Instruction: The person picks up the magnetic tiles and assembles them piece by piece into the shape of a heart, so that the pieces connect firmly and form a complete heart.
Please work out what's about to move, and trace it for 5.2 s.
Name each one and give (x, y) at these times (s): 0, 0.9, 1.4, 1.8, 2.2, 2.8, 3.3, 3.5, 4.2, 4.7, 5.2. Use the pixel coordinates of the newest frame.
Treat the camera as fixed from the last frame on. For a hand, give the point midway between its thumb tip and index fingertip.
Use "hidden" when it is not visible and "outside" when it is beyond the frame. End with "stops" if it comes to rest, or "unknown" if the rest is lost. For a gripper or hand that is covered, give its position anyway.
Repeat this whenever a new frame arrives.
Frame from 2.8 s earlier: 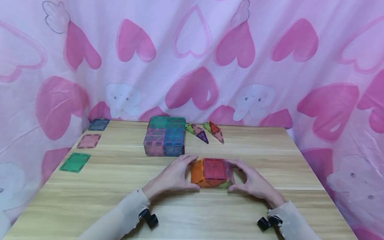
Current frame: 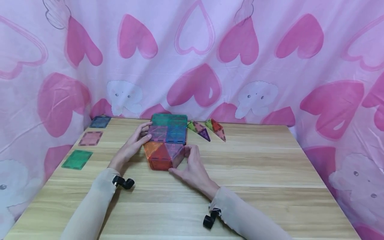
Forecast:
green, pink and purple triangle tile strip: (199, 130) (199, 129) (199, 131) (204, 138) (219, 156) (222, 180) (224, 182) stops
green square tile: (77, 159) (77, 159) (77, 159) (77, 159) (77, 159) (77, 159) (77, 159) (77, 159) (81, 159) (88, 136) (155, 135)
left hand: (150, 128) (150, 128) (150, 128) (150, 128) (150, 128) (144, 127) (111, 136) (95, 145) (82, 155) (89, 136) (155, 138)
right hand: (176, 159) (203, 130) (203, 131) (209, 140) (225, 160) (230, 184) stops

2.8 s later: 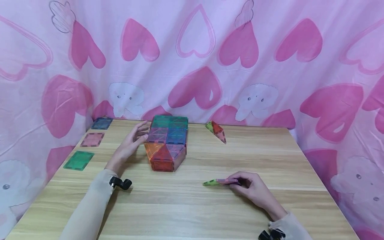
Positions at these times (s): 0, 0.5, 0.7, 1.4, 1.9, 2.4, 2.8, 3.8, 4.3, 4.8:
green square tile: (79, 160) (79, 160) (79, 160) (83, 159) (91, 137) (157, 136) (202, 165) (206, 176) stops
left hand: (145, 128) (113, 137) (97, 146) (84, 156) (91, 137) (156, 139) (204, 166) (209, 177) stops
right hand: (230, 185) (232, 187) (232, 186) (232, 187) (232, 187) (232, 188) (231, 188) (243, 163) (237, 142) (225, 138)

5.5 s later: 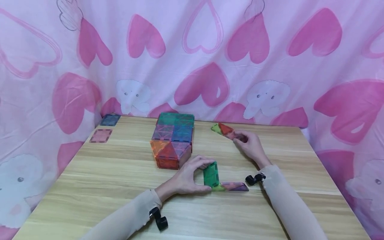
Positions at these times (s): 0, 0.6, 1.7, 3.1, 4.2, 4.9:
green, red and pink triangle tile strip: (226, 131) (230, 157) (229, 166) (229, 166) (229, 166) hidden
pink square tile: (101, 135) (101, 135) (101, 135) (109, 137) (162, 125) (230, 172)
left hand: (214, 176) (214, 177) (180, 131) (105, 137) (158, 124) (231, 173)
right hand: (235, 137) (244, 159) (240, 169) stops

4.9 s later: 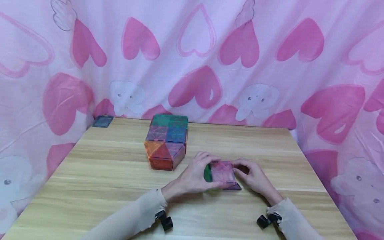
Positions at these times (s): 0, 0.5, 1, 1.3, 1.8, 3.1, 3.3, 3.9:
blue square tile: (103, 121) (103, 121) (103, 121) (103, 121) (103, 121) (116, 132) (116, 129) (154, 109)
left hand: (223, 173) (218, 160) (165, 111) (125, 103) (111, 125) (111, 131) (110, 127) (146, 109)

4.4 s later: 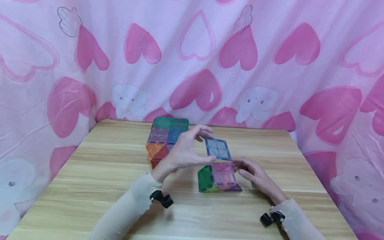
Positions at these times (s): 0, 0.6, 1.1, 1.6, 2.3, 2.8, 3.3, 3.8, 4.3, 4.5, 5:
square box of magnetic tiles: (169, 133) (169, 133) (169, 133) (169, 133) (169, 133) (169, 133) (169, 133) (169, 133) (169, 133) (171, 133) (178, 139)
orange, red and pink trapezoid tile block: (158, 155) (158, 155) (158, 155) (158, 155) (158, 155) (158, 155) (158, 155) (158, 155) (158, 155) (168, 154) (171, 162)
green, red and pink triangle tile strip: hidden hidden hidden hidden hidden (224, 164) (225, 173) (225, 172) (225, 172) (226, 171) (223, 156)
green square tile: (205, 178) (205, 178) (205, 176) (206, 175) (206, 174) (207, 175) (210, 181) (209, 181) (209, 181) (210, 179) (215, 173)
pink square tile: (223, 173) (223, 173) (223, 173) (222, 173) (222, 172) (226, 177) (229, 187) (229, 187) (228, 186) (229, 185) (231, 168)
blue square tile: (218, 149) (236, 172) (237, 176) (236, 177) (236, 175) (238, 175) hidden hidden hidden hidden hidden
left hand: (214, 146) (238, 169) (238, 173) (211, 177) (209, 177) (210, 176) (212, 178) (187, 140) (153, 127) (154, 128) (162, 132)
right hand: (237, 167) (236, 176) (235, 178) (235, 180) (235, 177) (236, 176) (237, 175) (236, 176) (237, 175) (237, 174) (240, 166)

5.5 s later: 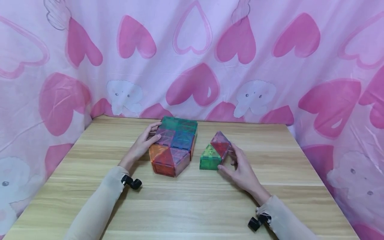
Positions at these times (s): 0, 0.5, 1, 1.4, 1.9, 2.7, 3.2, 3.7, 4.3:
square box of magnetic tiles: (176, 135) (176, 135) (175, 135) (175, 135) (177, 135) (185, 156) (193, 159) (197, 153) (196, 151)
orange, red and pink trapezoid tile block: (168, 160) (168, 160) (169, 160) (169, 161) (177, 162) (214, 165) (225, 162) (225, 145) (216, 132)
green, red and pink triangle tile strip: (216, 147) (202, 136) (203, 135) (203, 135) (203, 131) (195, 129) (195, 130) (188, 127) (178, 128)
green square tile: (210, 163) (201, 154) (202, 153) (201, 153) (206, 147) hidden hidden hidden hidden
left hand: (160, 129) (160, 129) (157, 122) (157, 130) (157, 133) (160, 173) (163, 155) (171, 143) (171, 142)
right hand: (225, 155) (212, 144) (211, 149) (204, 160) (208, 153) (225, 167) (237, 159) (234, 148) (224, 144)

